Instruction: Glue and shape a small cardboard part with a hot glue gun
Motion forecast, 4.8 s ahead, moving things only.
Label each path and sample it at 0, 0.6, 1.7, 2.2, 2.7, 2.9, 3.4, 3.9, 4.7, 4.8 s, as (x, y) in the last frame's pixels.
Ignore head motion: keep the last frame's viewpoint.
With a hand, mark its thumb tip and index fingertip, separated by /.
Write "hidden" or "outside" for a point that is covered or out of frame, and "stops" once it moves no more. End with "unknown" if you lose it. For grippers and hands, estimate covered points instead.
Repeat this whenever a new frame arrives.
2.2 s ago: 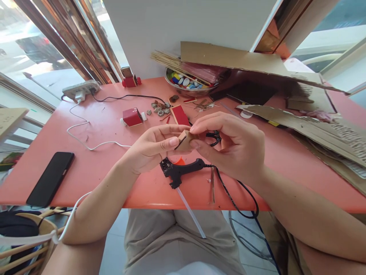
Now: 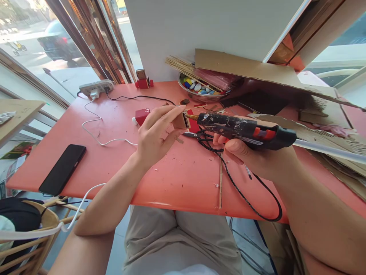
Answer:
small folded brown cardboard part: (181, 120) (181, 120) (178, 117) (175, 115) (169, 111) (151, 94) (177, 112) (200, 136) (203, 142) (204, 142)
black hot glue gun: (243, 131) (238, 141) (217, 158) (223, 161) (231, 165) (230, 138) (185, 171) (197, 171) stops
left hand: (186, 131)/(182, 107) (185, 133)/(189, 107) (181, 128)/(182, 104) (178, 125)/(180, 101) (174, 121)/(171, 98) (157, 106)/(150, 85) (179, 127)/(169, 109) (203, 151)/(194, 133) (209, 161)/(201, 141) (210, 164)/(201, 141)
right hand: (218, 145)/(220, 145) (207, 150)/(222, 147) (222, 143)/(219, 158) unknown

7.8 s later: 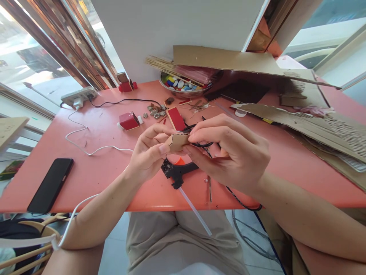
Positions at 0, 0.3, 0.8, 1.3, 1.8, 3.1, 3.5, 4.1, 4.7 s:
small folded brown cardboard part: (178, 142) (177, 143) (175, 142) (170, 142) (171, 141) (169, 143) (169, 144) (169, 143) (165, 136)
left hand: (173, 144)/(174, 134) (174, 146)/(175, 136) (177, 154)/(178, 137) (184, 150)/(178, 138) (182, 148)/(173, 136) (185, 151)/(177, 140) (183, 152)/(176, 140) (182, 148)/(176, 139) (177, 135)/(171, 139)
right hand: (185, 141)/(186, 149) (184, 142)/(180, 149) (185, 140)/(183, 148) (179, 141)/(187, 148) (175, 143)/(184, 137) (181, 145)/(179, 151) (182, 143)/(179, 151) (180, 143)/(181, 150) (187, 129)/(182, 132)

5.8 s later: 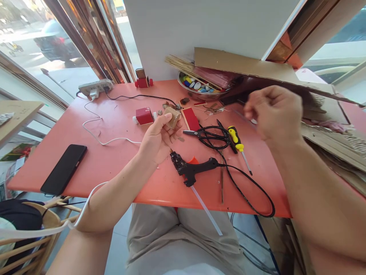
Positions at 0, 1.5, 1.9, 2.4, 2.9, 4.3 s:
small folded brown cardboard part: (172, 117) (173, 120) (189, 131) (191, 132) (166, 112) (191, 133)
left hand: (173, 110)/(172, 115) (178, 118)/(168, 123) (196, 134)/(183, 132) (197, 135)/(184, 133) (170, 113)/(160, 116) (192, 136)/(186, 136)

